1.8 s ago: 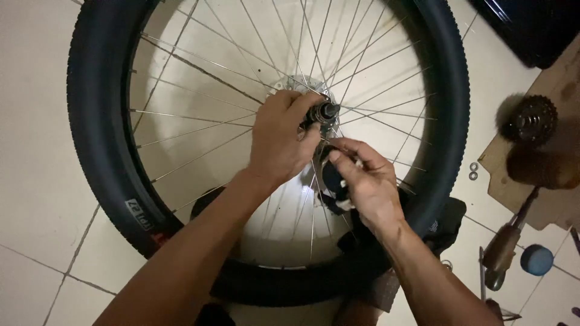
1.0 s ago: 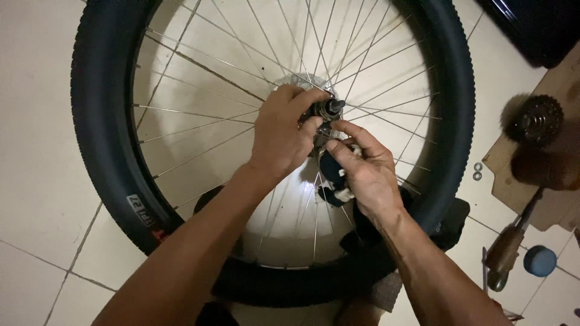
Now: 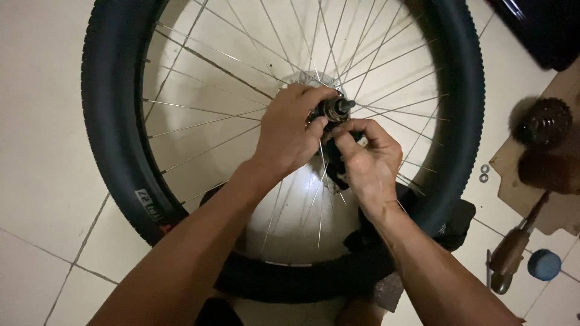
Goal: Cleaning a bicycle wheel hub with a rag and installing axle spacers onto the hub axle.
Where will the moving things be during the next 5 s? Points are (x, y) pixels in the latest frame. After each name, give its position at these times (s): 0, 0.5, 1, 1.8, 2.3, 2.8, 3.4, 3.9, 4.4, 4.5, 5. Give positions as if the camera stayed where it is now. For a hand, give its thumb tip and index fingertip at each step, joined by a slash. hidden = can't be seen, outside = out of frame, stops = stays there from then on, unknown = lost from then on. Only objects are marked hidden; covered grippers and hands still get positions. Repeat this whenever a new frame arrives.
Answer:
bicycle wheel with black tire: (303, 110) (302, 107) (303, 104) (303, 104) (303, 105) (304, 106) (307, 106) (315, 104) (313, 106) (311, 105) (308, 106)
small black and cream striped rag: (336, 161) (337, 155) (352, 147) (347, 145) (349, 147) (350, 148) (375, 174) (377, 192) (352, 235) (337, 234) (342, 176)
left hand: (326, 119)/(335, 92) (323, 116)/(333, 93) (323, 127)/(324, 88) (324, 125)/(327, 105) (327, 124)/(328, 103) (328, 124)/(330, 98) (344, 119)/(344, 87) (337, 121)/(338, 92) (327, 130)/(324, 75) (319, 122)/(311, 79) (311, 137)/(296, 100)
right hand: (332, 130)/(335, 126) (339, 126)/(347, 111) (336, 125)/(332, 90) (349, 123)/(340, 92) (347, 120)/(341, 91) (346, 118)/(338, 91) (385, 171)/(394, 157) (382, 188)/(387, 180) (337, 204)/(340, 197) (332, 209)/(335, 200) (343, 151)/(355, 110)

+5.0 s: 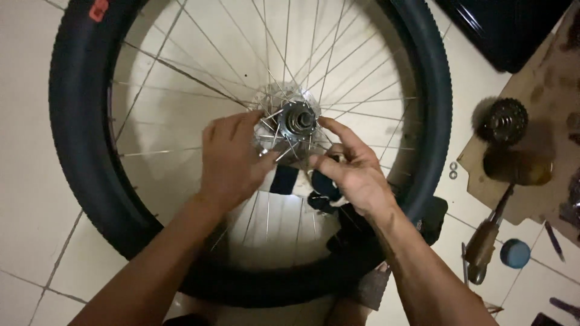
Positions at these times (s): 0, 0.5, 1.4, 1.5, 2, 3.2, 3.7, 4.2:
left hand: (279, 149)/(262, 114) (273, 150)/(263, 96) (270, 145)/(271, 93) (274, 142)/(272, 93) (275, 143)/(281, 106) (289, 149)/(295, 119) (288, 145)/(293, 117) (287, 140)/(283, 111)
right hand: (309, 161)/(319, 121) (303, 149)/(313, 112) (310, 153)/(318, 119) (308, 152)/(316, 118) (306, 153)/(317, 114) (306, 148)/(316, 114) (308, 149)/(316, 114) (313, 146)/(319, 124)

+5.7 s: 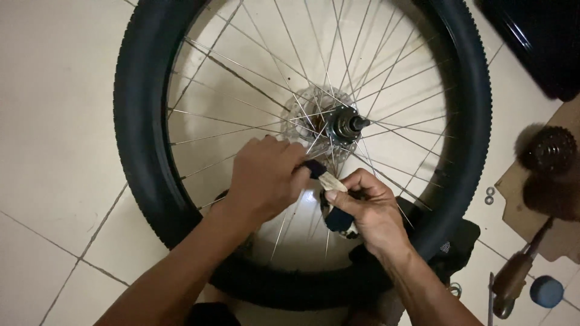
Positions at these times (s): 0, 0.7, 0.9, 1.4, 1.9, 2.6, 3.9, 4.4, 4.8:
bicycle wheel with black tire: (315, 122) (315, 122) (315, 122) (319, 119) (322, 117) (323, 115) (322, 116) (321, 117) (328, 112)
small black and cream striped rag: (333, 199) (326, 187) (326, 186) (323, 183) (326, 189) (312, 193) (318, 197) (332, 202) (360, 189)
left hand: (305, 168)/(299, 166) (323, 151)/(325, 140) (325, 136)/(326, 135) (332, 124)/(336, 121) (337, 122)/(335, 120) (339, 117)/(335, 112) (349, 123)/(345, 120) (345, 141)/(340, 138) (348, 153)/(337, 136)
right hand: (324, 195)/(334, 192) (317, 199)/(325, 164) (316, 196)/(326, 162) (313, 193)/(322, 160) (332, 171)/(341, 148) (313, 152)/(308, 147) (321, 160)/(315, 155) (336, 167)/(336, 156) (381, 157)/(381, 150)

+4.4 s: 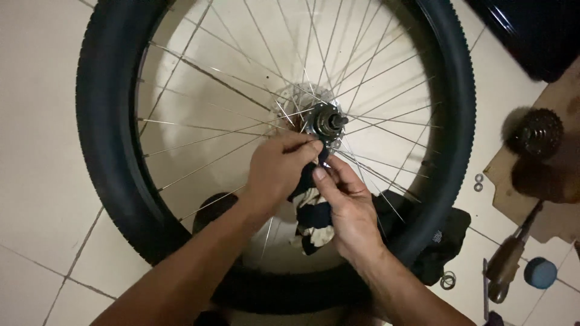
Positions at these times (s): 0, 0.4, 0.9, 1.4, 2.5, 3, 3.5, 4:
bicycle wheel with black tire: (295, 120) (302, 115) (307, 117) (304, 119) (303, 120) (303, 121) (303, 124) (325, 127)
small black and cream striped rag: (314, 206) (335, 191) (350, 171) (353, 176) (345, 169) (368, 203) (521, 319) outside
left hand: (321, 143)/(318, 140) (326, 156)/(313, 138) (313, 159)/(303, 129) (311, 158)/(302, 128) (311, 154)/(303, 130) (313, 157)/(304, 132) (305, 166)/(298, 132) (302, 175)/(290, 145)
right hand: (315, 170)/(316, 158) (362, 157)/(362, 149) (365, 122)/(364, 116) (363, 137)/(366, 130) (350, 122)/(344, 117) (375, 162)/(374, 156) outside/(557, 274) (451, 315)/(448, 309)

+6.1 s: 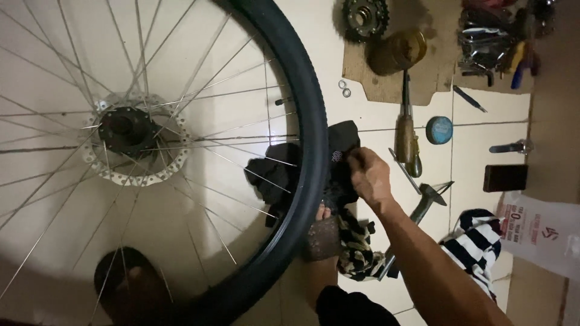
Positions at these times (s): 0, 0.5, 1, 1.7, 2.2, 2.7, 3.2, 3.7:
bicycle wheel with black tire: hidden hidden (128, 141) (122, 148) (111, 151) (108, 147) stops
small metal axle spacer: hidden (362, 127) (357, 121) (213, 144) (140, 128) (125, 117) (125, 114) (128, 122)
right hand: (350, 156)/(349, 154) (364, 118)/(369, 116) (361, 114)/(365, 117) (218, 132)/(219, 135) (140, 136)/(143, 139) (121, 122)/(123, 121) (121, 120)/(120, 116) (133, 132)/(131, 122)

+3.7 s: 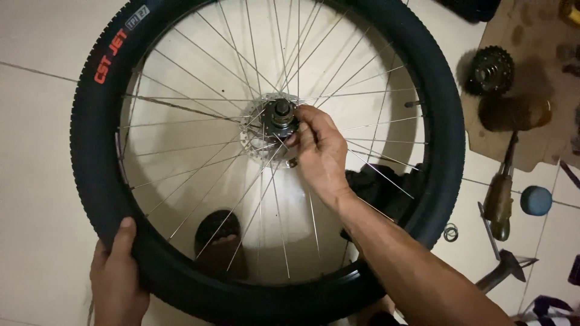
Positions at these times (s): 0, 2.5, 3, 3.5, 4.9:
bicycle wheel with black tire: (270, 130) hidden hidden (262, 135) (282, 131)
right hand: (296, 124)/(298, 117) (435, 206)/(436, 201) (436, 208)/(436, 200) (440, 206)/(439, 205) (303, 112)/(308, 100)

